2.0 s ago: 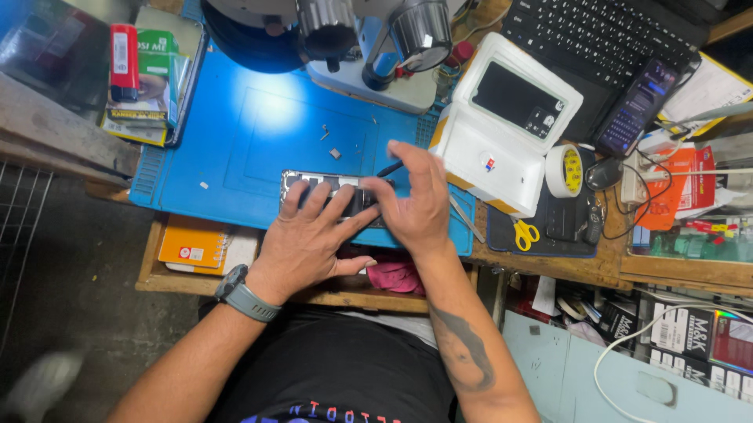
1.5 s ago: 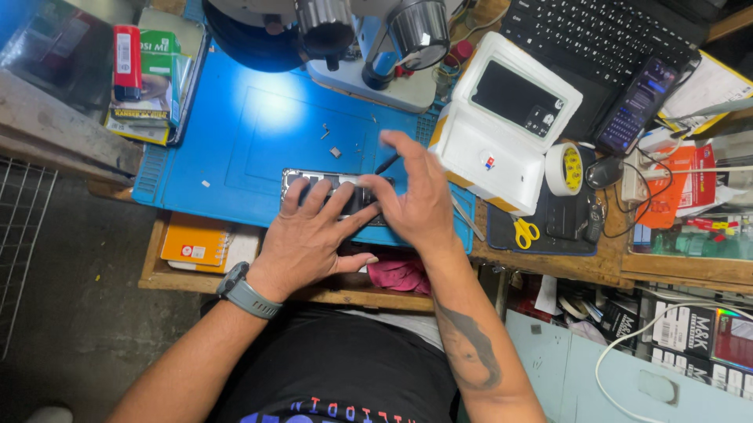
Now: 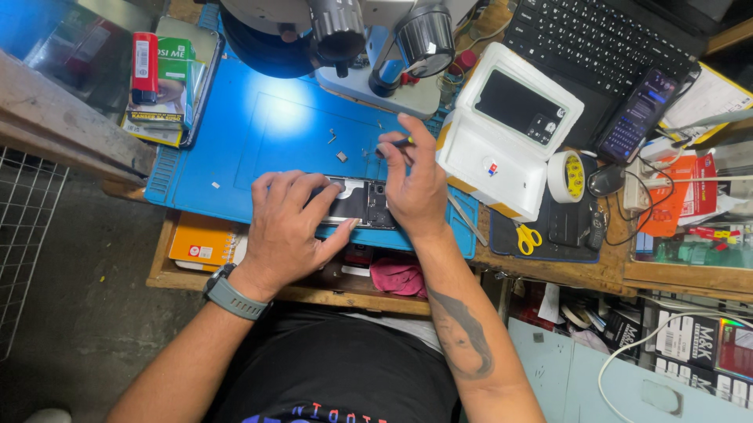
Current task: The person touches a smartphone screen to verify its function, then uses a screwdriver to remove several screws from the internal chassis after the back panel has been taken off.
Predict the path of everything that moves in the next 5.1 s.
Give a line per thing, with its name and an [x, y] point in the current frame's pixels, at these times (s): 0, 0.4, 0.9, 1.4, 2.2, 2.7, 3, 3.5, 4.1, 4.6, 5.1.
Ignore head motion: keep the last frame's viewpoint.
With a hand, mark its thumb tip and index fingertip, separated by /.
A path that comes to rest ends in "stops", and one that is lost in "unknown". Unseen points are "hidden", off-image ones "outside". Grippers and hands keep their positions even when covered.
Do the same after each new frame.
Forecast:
black precision screwdriver with yellow cap: [398, 145] [418, 170] [417, 191] [408, 199] [394, 192] [392, 191] [388, 187] [389, 183] [444, 183] [417, 249] [414, 250]
left hand: [351, 223]/[337, 187] [366, 200]/[360, 179] [370, 210]/[361, 205] [378, 219]/[363, 201] [361, 235]/[344, 171] [359, 231]/[344, 168] [359, 234]/[344, 168] [359, 233]/[344, 170] [363, 238]/[370, 189] [362, 256]/[391, 216] [358, 256]/[384, 218]
right hand: [386, 146]/[408, 116] [408, 170]/[439, 138] [406, 197]/[436, 165] [396, 202]/[423, 171] [381, 196]/[399, 165] [380, 198]/[398, 168] [385, 193]/[390, 164] [380, 191]/[391, 162] [430, 182]/[438, 157] [405, 240]/[402, 228] [405, 245]/[397, 224]

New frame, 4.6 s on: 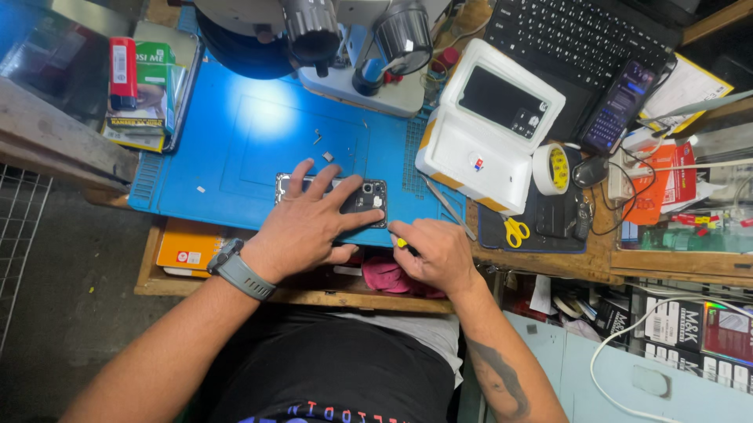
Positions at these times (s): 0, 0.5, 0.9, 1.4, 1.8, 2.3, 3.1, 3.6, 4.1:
black precision screwdriver with yellow cap: [407, 247] [404, 248] [401, 252] [401, 252] [398, 256] [397, 253] [414, 137] [408, 149] [405, 153]
left hand: [353, 256]/[380, 214] [349, 256]/[374, 217] [348, 252]/[367, 220] [343, 252]/[372, 219] [347, 246]/[365, 211] [352, 258]/[364, 221] [330, 211]/[319, 157] [333, 209]/[321, 167] [335, 206]/[324, 169]
right hand: [395, 238]/[392, 226] [396, 243]/[387, 223] [394, 248]/[383, 227] [395, 253]/[383, 230] [392, 250]/[376, 228] [394, 248]/[377, 228] [420, 133]/[420, 123] [409, 147]/[428, 124] [405, 152]/[426, 128]

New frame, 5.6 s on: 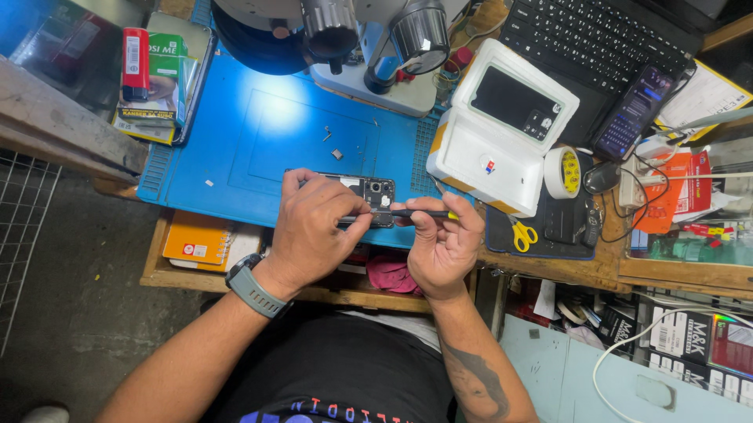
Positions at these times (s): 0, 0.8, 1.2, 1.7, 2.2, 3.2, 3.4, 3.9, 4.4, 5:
black precision screwdriver with yellow cap: [418, 214] [414, 214] [418, 216] [413, 215] [408, 208] [407, 210] [428, 176] [409, 143] [425, 173] [438, 173]
left hand: [369, 216]/[362, 213] [369, 215]/[361, 215] [364, 259]/[382, 203] [356, 264]/[385, 217] [357, 262]/[384, 213] [359, 262]/[384, 212] [360, 265]/[385, 212] [360, 257]/[353, 206] [380, 200]/[371, 196] [377, 169]/[371, 165]
right hand: [417, 218]/[446, 196] [410, 219]/[439, 200] [416, 212]/[438, 187] [411, 210]/[428, 190] [403, 210]/[414, 192] [407, 211]/[417, 187] [418, 177]/[437, 149] [402, 141]/[425, 112] [420, 173]/[449, 141] [445, 167]/[473, 155]

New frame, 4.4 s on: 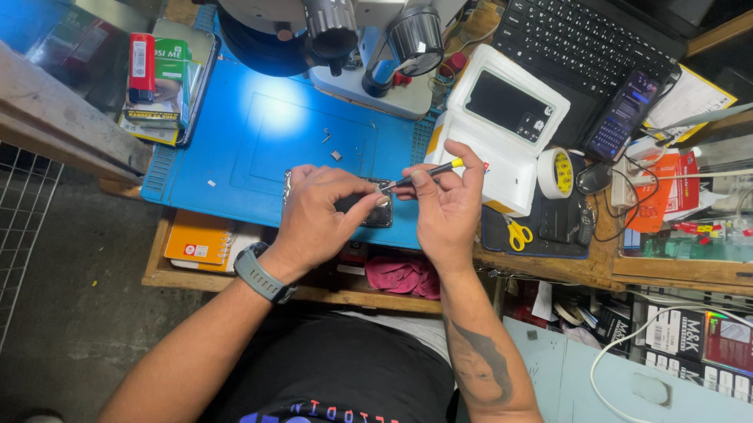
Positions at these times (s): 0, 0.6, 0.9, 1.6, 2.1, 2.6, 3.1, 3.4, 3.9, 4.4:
left hand: [380, 201]/[371, 197] [376, 172]/[370, 167] [376, 171]/[360, 164] [387, 184]/[377, 175] [388, 185]/[376, 174] [387, 187]/[376, 174] [390, 192]/[377, 174] [376, 228]/[362, 164] [358, 234]/[347, 170] [351, 235]/[351, 161]
right hand: [418, 174]/[447, 143] [443, 169]/[471, 157] [443, 169]/[468, 156] [441, 173]/[468, 159] [437, 175]/[465, 157] [437, 176]/[466, 157] [431, 176]/[461, 158] [428, 182]/[467, 158] [415, 183]/[446, 161] [406, 166]/[424, 138]

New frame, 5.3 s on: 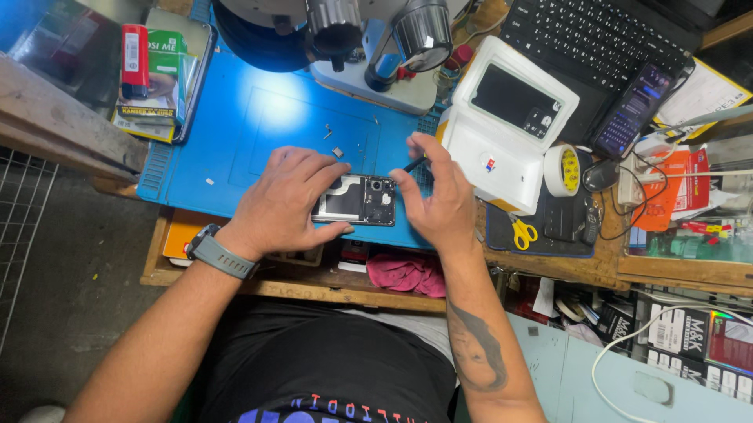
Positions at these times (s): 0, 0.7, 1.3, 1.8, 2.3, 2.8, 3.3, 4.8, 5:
black precision screwdriver with yellow cap: [411, 166] [408, 149] [415, 166] [414, 175] [409, 185] [413, 173] [409, 172] [404, 167] [406, 149]
left hand: [345, 230]/[345, 167] [350, 222]/[341, 167] [362, 195]/[357, 173] [370, 194]/[362, 192] [374, 195]/[362, 194] [354, 232]/[344, 176] stops
right hand: [402, 168]/[418, 138] [402, 149]/[425, 119] [408, 171]/[432, 139] [406, 181]/[431, 150] [395, 190]/[420, 164] [409, 174]/[427, 146] [402, 174]/[417, 144] [386, 172]/[404, 140] [397, 154]/[414, 117]

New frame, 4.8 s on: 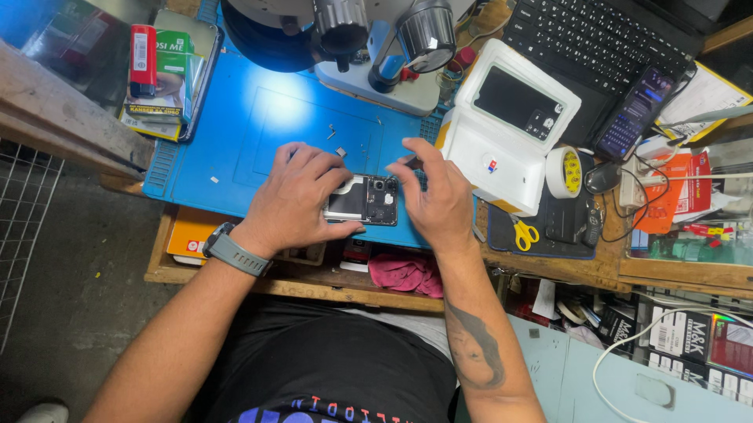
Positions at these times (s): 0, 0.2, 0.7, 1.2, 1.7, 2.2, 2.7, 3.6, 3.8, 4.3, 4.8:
black precision screwdriver with yellow cap: [407, 166] [409, 149] [412, 140] [408, 143] [427, 155] [429, 156] [432, 158] [421, 173] [428, 187] [417, 206] [417, 206]
left hand: [357, 229]/[344, 179] [359, 229]/[346, 179] [363, 224]/[346, 177] [362, 222]/[346, 174] [363, 181]/[359, 158] [382, 171]/[376, 166] [386, 174]/[381, 159] [388, 183]/[380, 178] [390, 211]/[384, 173] [371, 237]/[373, 182] [341, 232]/[335, 162]
right hand: [390, 171]/[407, 139] [401, 153]/[417, 117] [403, 139]/[431, 110] [397, 143]/[423, 112] [421, 155]/[453, 126] [423, 157]/[454, 129] [428, 156]/[458, 129] [411, 174]/[440, 150] [420, 188]/[445, 163] [414, 204]/[430, 183] [407, 204]/[428, 183]

